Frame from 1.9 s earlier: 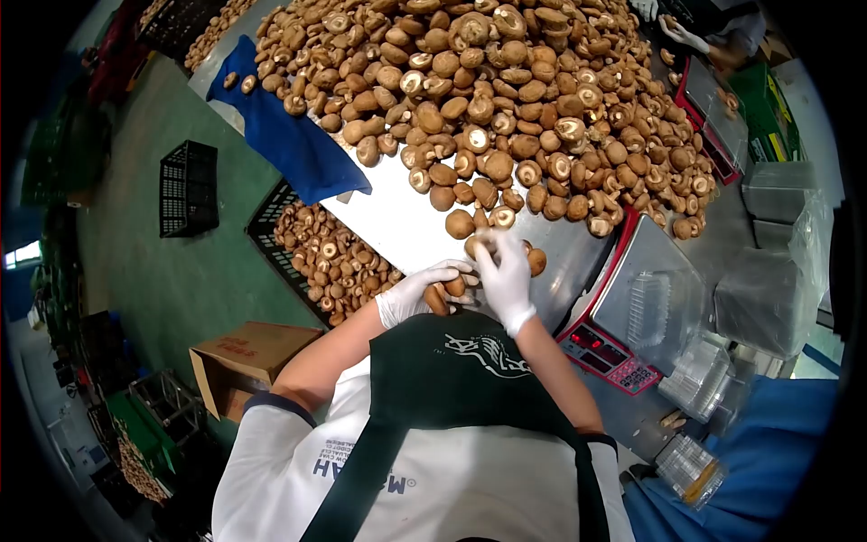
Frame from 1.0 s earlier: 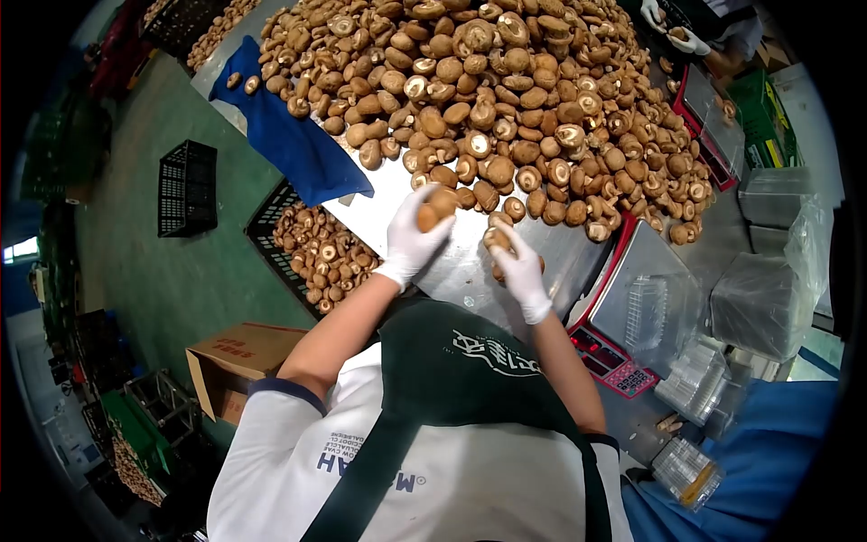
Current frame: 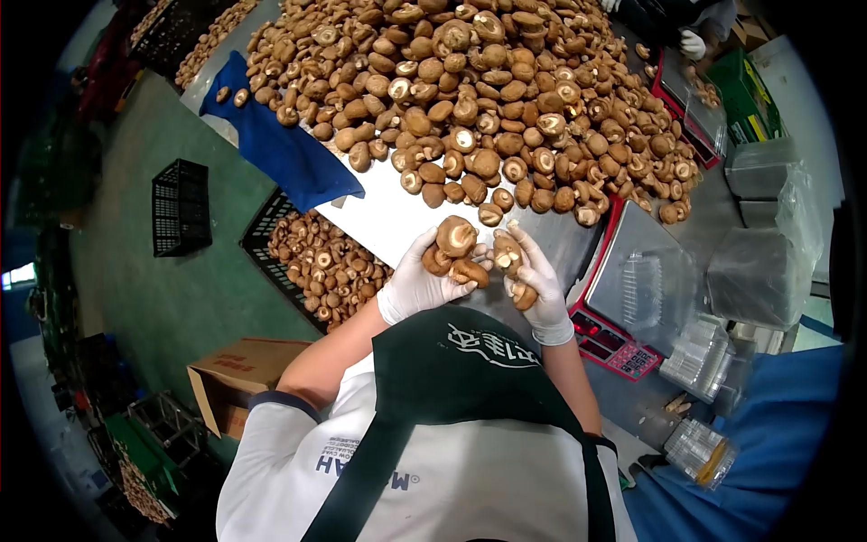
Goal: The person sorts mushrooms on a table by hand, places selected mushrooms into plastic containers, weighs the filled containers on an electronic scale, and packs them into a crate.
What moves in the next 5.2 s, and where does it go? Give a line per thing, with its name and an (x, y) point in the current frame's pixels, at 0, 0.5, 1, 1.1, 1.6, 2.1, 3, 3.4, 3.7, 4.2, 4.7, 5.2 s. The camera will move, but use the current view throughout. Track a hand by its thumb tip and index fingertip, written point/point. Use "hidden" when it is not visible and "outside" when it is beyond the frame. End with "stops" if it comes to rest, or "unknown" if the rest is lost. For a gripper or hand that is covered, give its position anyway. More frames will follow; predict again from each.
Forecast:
handful of brown mushrooms: (454, 251) (348, 253) (670, 299) (678, 303) (633, 279) stops
handful of brown mushrooms: hidden hidden hidden hidden hidden hidden (412, 250) (388, 249) (381, 226) (407, 225) (386, 242) (377, 251)
left hand: (430, 225)/(473, 233) (303, 248)/(345, 229) (684, 312)/(693, 283) (687, 319)/(693, 285) (509, 228)/(508, 196) (434, 243)/(438, 233) (406, 220)/(434, 229) (377, 219)/(405, 220) (390, 206)/(390, 193) (399, 190)/(427, 205) (372, 215)/(401, 214) (351, 230)/(386, 227)
right hand: (522, 268)/(509, 229) (401, 261)/(392, 243) (687, 312)/(689, 283) (689, 312)/(687, 291) (613, 214)/(622, 184) (533, 168)/(515, 160) (425, 228)/(427, 213) (461, 163)/(458, 146) (426, 158)/(438, 158) (413, 205)/(418, 182) (438, 151)/(443, 136) (412, 185)/(412, 171)

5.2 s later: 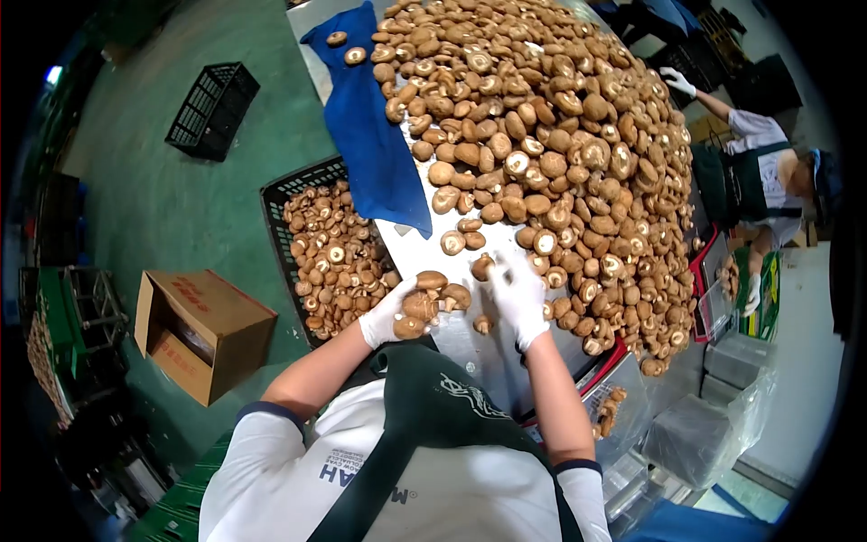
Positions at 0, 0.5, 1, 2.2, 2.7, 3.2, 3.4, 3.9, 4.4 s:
handful of brown mushrooms: (427, 304) (362, 322) (357, 325) (310, 357) (324, 350) (337, 350) (356, 349) (626, 443) (614, 415)
left hand: (413, 272)/(443, 284) (326, 303)/(368, 296) (319, 307)/(363, 298) (278, 365)/(294, 339) (277, 341)/(317, 327) (290, 335)/(343, 330) (315, 330)/(370, 331) (611, 470)/(651, 446) (607, 444)/(642, 421)
right hand: (494, 269)/(498, 254) (534, 231)/(512, 222) (462, 271)/(445, 262) (450, 270)/(446, 241) (367, 325)/(358, 281) (395, 333)/(374, 305) (422, 342)/(406, 309) (646, 467)/(659, 444) (621, 425)/(633, 414)

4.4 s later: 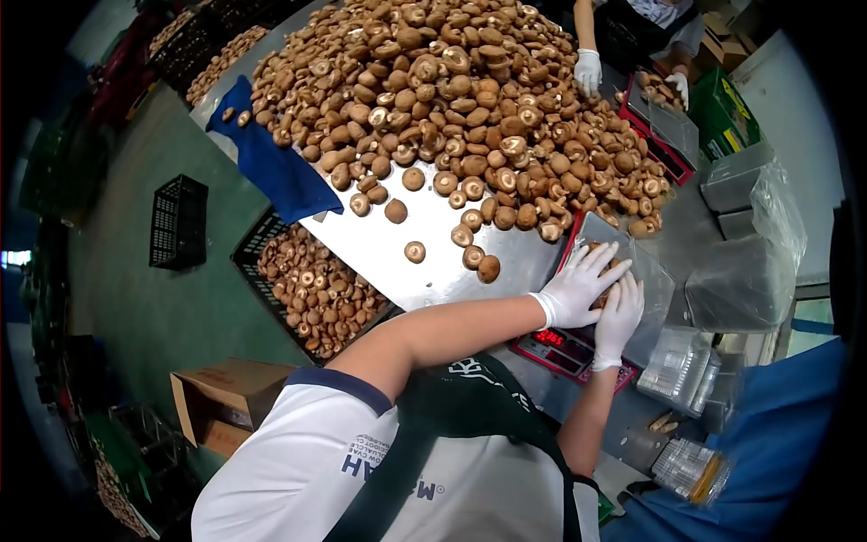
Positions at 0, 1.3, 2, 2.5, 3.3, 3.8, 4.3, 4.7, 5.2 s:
handful of brown mushrooms: hidden (483, 262) (432, 247) (434, 254) (412, 247) (446, 262) (470, 291) (458, 283) (456, 289)
large brown mushroom: hidden hidden hidden hidden (478, 190) (459, 260) (644, 271) (594, 251) (594, 251)
left hand: (606, 312)/(627, 262) (443, 284)/(453, 249) (426, 236)/(435, 229) (428, 249)/(431, 255) (411, 227)/(429, 236) (447, 264)/(455, 260) (480, 287)/(491, 281) (466, 272)/(475, 265) (465, 280)/(474, 272)
right hand: (614, 285)/(623, 268) (486, 272)/(497, 259) (491, 220)/(509, 204) (457, 242)/(463, 221) (468, 193)/(480, 176) (463, 261)/(460, 254) (639, 272)/(656, 260) (638, 268)/(648, 253) (598, 301)/(622, 284)

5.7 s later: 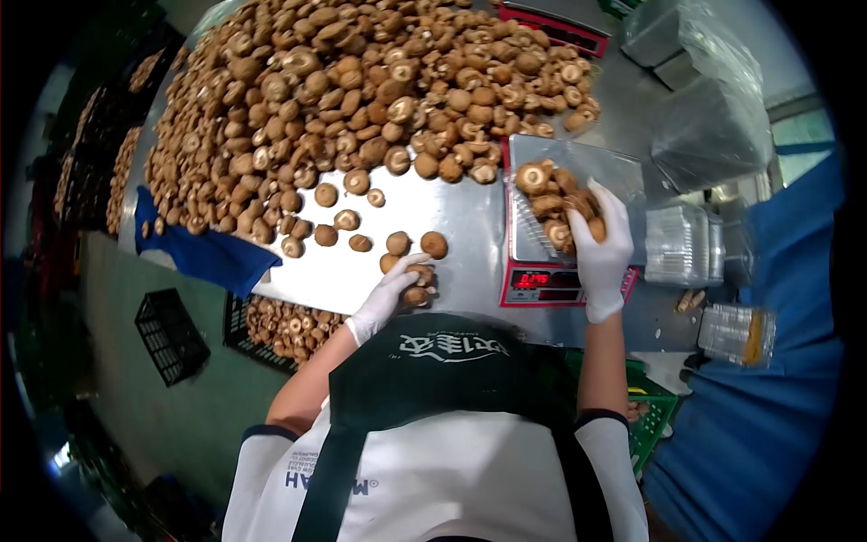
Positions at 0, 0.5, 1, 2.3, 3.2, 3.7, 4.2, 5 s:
handful of brown mushrooms: (419, 283) (386, 271) (328, 305) hidden hidden hidden hidden hidden
three brown mushrooms: hidden hidden hidden (429, 244) (484, 262) stops
left hand: (417, 274)/(431, 257) (397, 279)/(378, 253) (337, 325)/(325, 296) (424, 266)/(419, 223) (533, 184)/(532, 165) (533, 190)/(535, 181) (535, 208)/(543, 175) (540, 240)/(543, 185)
right hand: (569, 214)/(588, 186) (422, 261)/(416, 213) (336, 313)/(316, 279) (441, 268)/(446, 233) (607, 208)/(627, 185) (573, 210)/(586, 182) (582, 213)/(590, 186) (580, 220)/(592, 190)

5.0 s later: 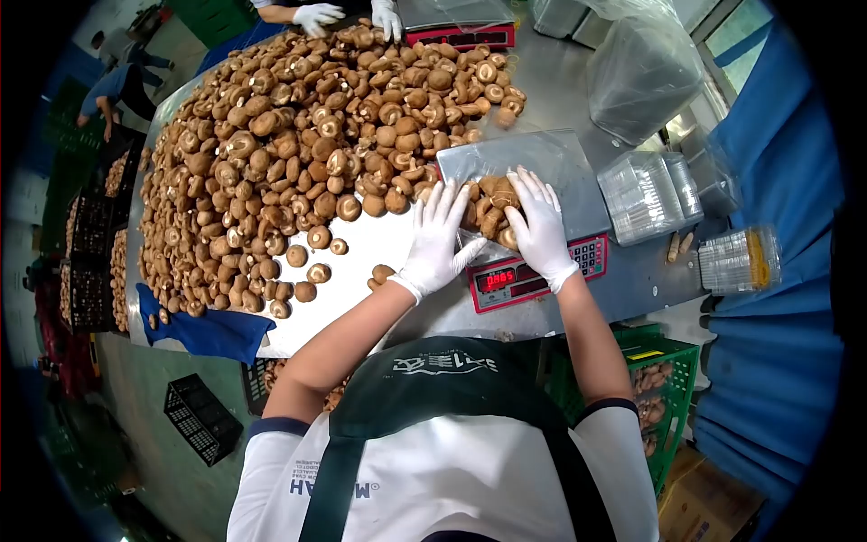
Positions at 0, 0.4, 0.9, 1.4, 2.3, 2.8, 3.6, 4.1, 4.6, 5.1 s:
clear plastic clamshell container: (492, 206) (512, 207) (504, 205) (501, 208) (494, 213) (491, 211) (517, 231) (632, 475) (652, 450) hidden
left hand: (481, 240)/(466, 190) (490, 234)/(488, 214) (450, 247)/(454, 231) (427, 230)/(425, 213) (443, 244)/(439, 242) (405, 231)/(415, 233) (495, 221)/(482, 198) (546, 375)/(562, 364) (533, 364)/(548, 352) (497, 324)/(499, 302)
right hand: (512, 209)/(515, 177) (569, 221)/(572, 198) (565, 233)/(564, 216) (576, 171)/(577, 165) (543, 244)/(541, 232) (578, 253)/(570, 240) (518, 282)/(512, 263) (623, 485)/(633, 496) (642, 435)/(652, 437) (653, 223)/(648, 226)

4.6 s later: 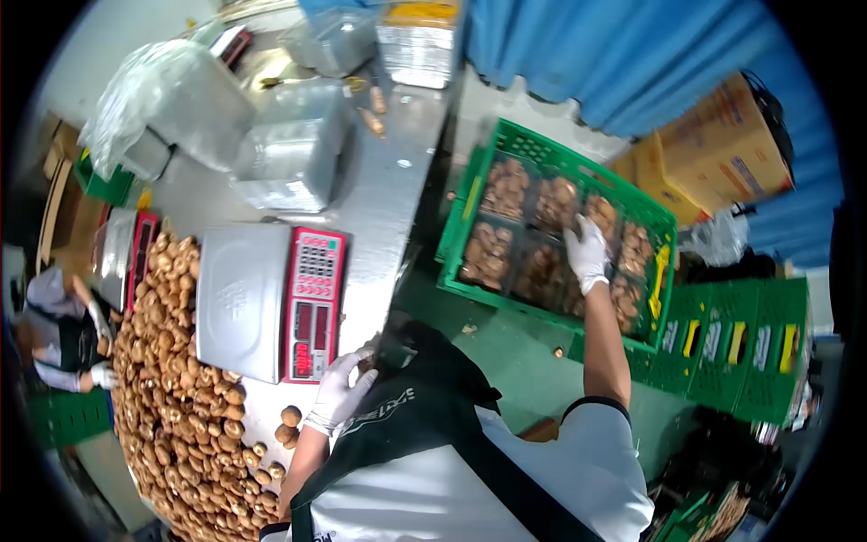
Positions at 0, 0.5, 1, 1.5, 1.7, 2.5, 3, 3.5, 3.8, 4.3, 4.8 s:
clear plastic clamshell container: hidden (270, 193) (284, 179) (235, 314) (232, 346) (226, 365) stops
three brown mushrooms: (289, 427) (289, 427) (289, 427) (285, 426) (267, 435) (193, 373) (225, 349) (225, 387) (233, 396) (233, 396) hidden
small handful of brown mushrooms: hidden hidden (281, 480) (281, 480) (281, 480) (281, 480) (281, 480) (281, 480) (281, 480) (278, 477) (298, 488)
left hand: (373, 375)/(369, 354) (314, 397)/(302, 382) (314, 449)/(303, 439) (300, 424)/(274, 418) (264, 432)/(266, 427) (194, 379)/(206, 363) (207, 344)/(222, 325) (238, 412)/(224, 389) (298, 477)/(289, 474) (279, 467)/(263, 476) (288, 502)/(286, 488)
right hand: (568, 232)/(579, 216) (292, 176)/(299, 179) (300, 159)/(306, 153) (256, 315)/(254, 317) (266, 348)/(254, 350) (202, 367)/(185, 349) (210, 320)/(205, 317) (205, 343)/(191, 326) (233, 434)/(209, 418) (219, 405)/(213, 402) (257, 457)/(244, 453)

